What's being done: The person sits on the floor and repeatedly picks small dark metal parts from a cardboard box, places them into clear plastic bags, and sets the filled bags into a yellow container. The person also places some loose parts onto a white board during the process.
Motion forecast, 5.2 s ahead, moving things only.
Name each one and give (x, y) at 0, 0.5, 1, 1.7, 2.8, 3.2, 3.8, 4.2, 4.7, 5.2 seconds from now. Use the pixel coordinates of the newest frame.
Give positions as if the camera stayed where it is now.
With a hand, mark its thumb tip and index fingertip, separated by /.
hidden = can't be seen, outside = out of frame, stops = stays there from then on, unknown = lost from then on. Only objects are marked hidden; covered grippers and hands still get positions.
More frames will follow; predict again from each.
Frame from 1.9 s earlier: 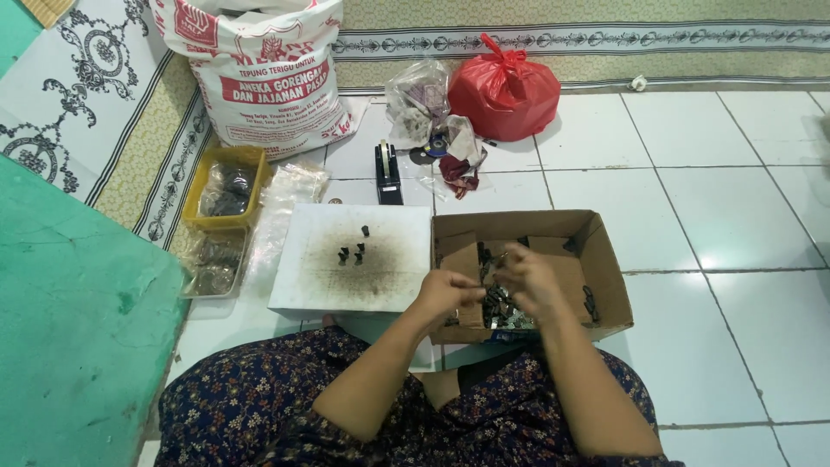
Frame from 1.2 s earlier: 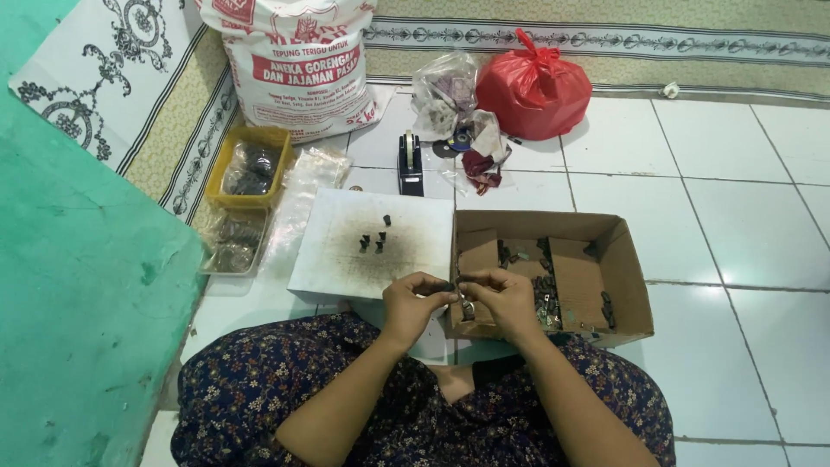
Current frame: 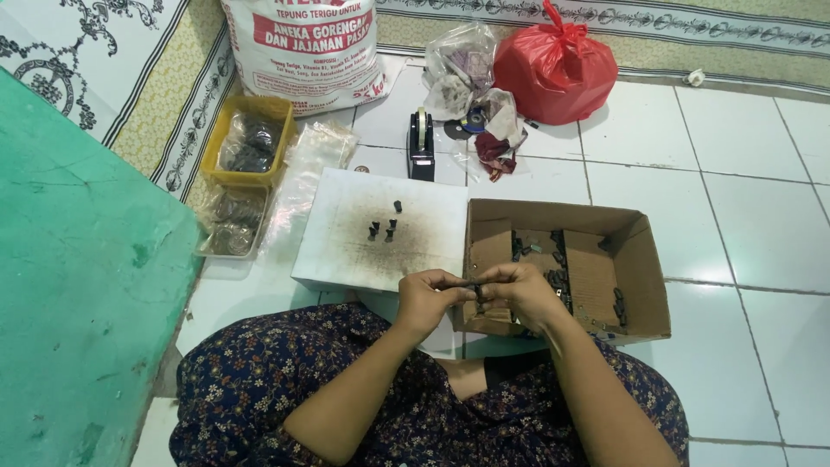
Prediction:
small black metal clip: (473, 284) (474, 284) (477, 282) (410, 226) (408, 231) stops
left hand: (469, 292)/(466, 281) (474, 290)/(469, 278) (477, 284)/(468, 272) (411, 236)/(406, 223) (431, 228)/(424, 217) (551, 301)/(555, 286) (542, 307)/(539, 275) (545, 312)/(551, 294) (521, 289)/(519, 284) (494, 288)/(495, 289)
right hand: (480, 291)/(478, 283) (473, 290)/(476, 283) (478, 286)/(480, 283) (412, 228)/(414, 222) (517, 231)/(514, 222) (556, 296)/(559, 291) (549, 288)/(548, 286) (568, 285)/(569, 281) (572, 273)/(579, 266) (573, 273)/(575, 266)

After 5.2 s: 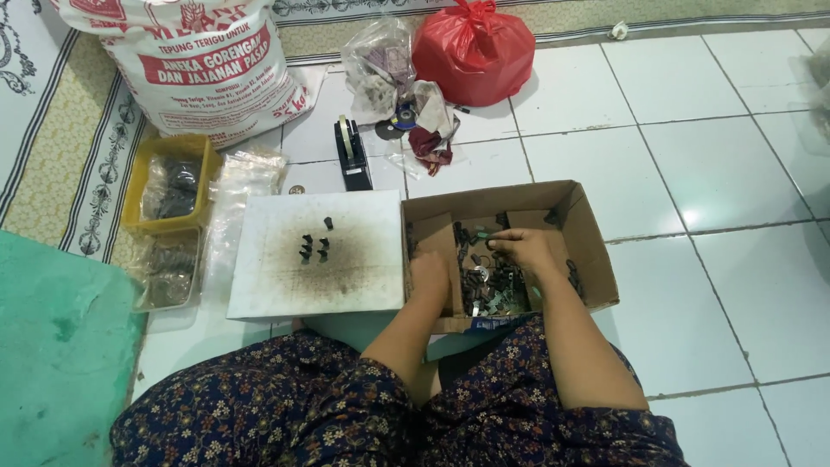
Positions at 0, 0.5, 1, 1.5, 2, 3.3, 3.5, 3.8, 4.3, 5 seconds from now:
small black metal clip: hidden (447, 260) (411, 281) (406, 289) (415, 293) (298, 224) stops
left hand: (432, 273)/(432, 274) (450, 266)/(442, 253) (413, 291)/(405, 279) (412, 296)/(404, 286) (417, 300)/(411, 290) (283, 217)/(284, 201) (283, 218)/(284, 203) (286, 218)/(283, 202) (454, 263)/(459, 257) (473, 252)/(480, 245)
right hand: (491, 244)/(494, 237) (479, 238)/(485, 230) (418, 280)/(421, 273) (414, 288)/(414, 280) (418, 296)/(422, 292) (316, 220)/(315, 218) (317, 222)/(315, 220) (374, 203)/(372, 197) (501, 261)/(505, 256) (489, 248)/(488, 245)

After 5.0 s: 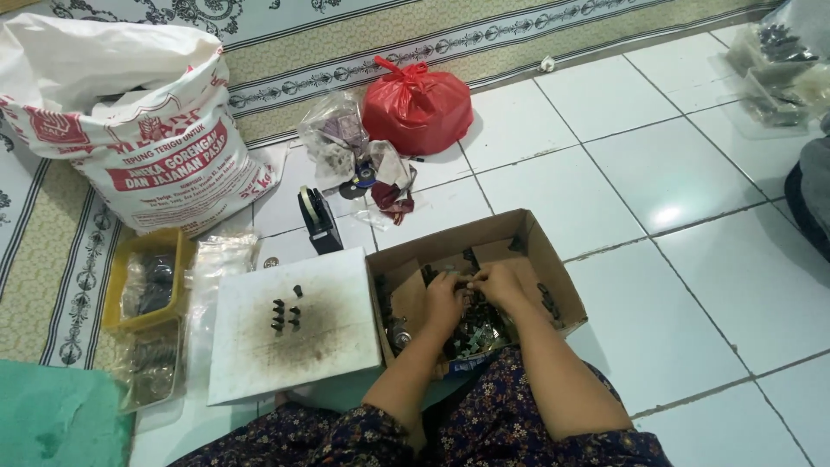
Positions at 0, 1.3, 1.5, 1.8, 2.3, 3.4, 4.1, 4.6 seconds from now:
small black metal clip: hidden (407, 318) (401, 327) (392, 335) (395, 354) (311, 307) (303, 292) (297, 299)
left hand: (459, 292)/(464, 283) (405, 322)/(403, 314) (396, 340)/(394, 329) (391, 347)/(390, 337) (387, 362)/(386, 352) (284, 316)/(282, 309) (278, 310)/(281, 285) (363, 304)/(361, 288)
right hand: (473, 285)/(472, 282) (433, 293)/(433, 284) (402, 325)/(402, 316) (395, 331)/(394, 325) (396, 359)/(396, 354) (308, 309)/(310, 298) (313, 288)/(307, 285) (473, 265)/(470, 258)

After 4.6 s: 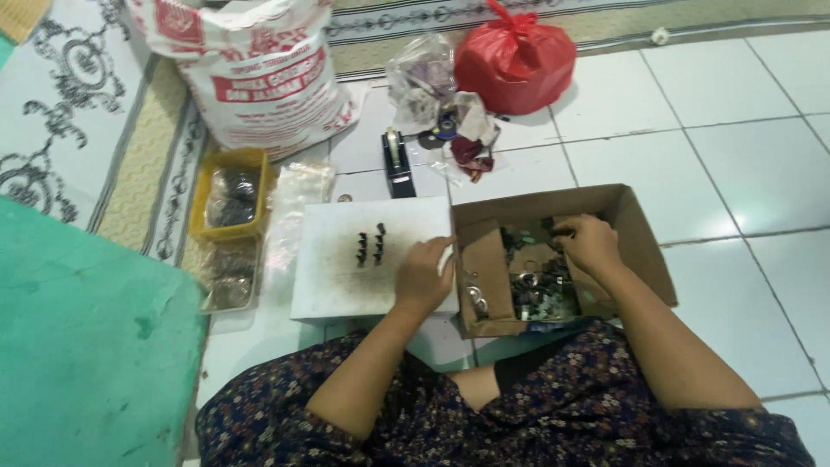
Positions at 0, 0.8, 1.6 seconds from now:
left hand: (453, 258)/(453, 241) (536, 277)/(535, 267) (542, 265)/(537, 256)
right hand: (561, 239)/(557, 231) (565, 268)/(569, 272) (546, 256)/(541, 255)

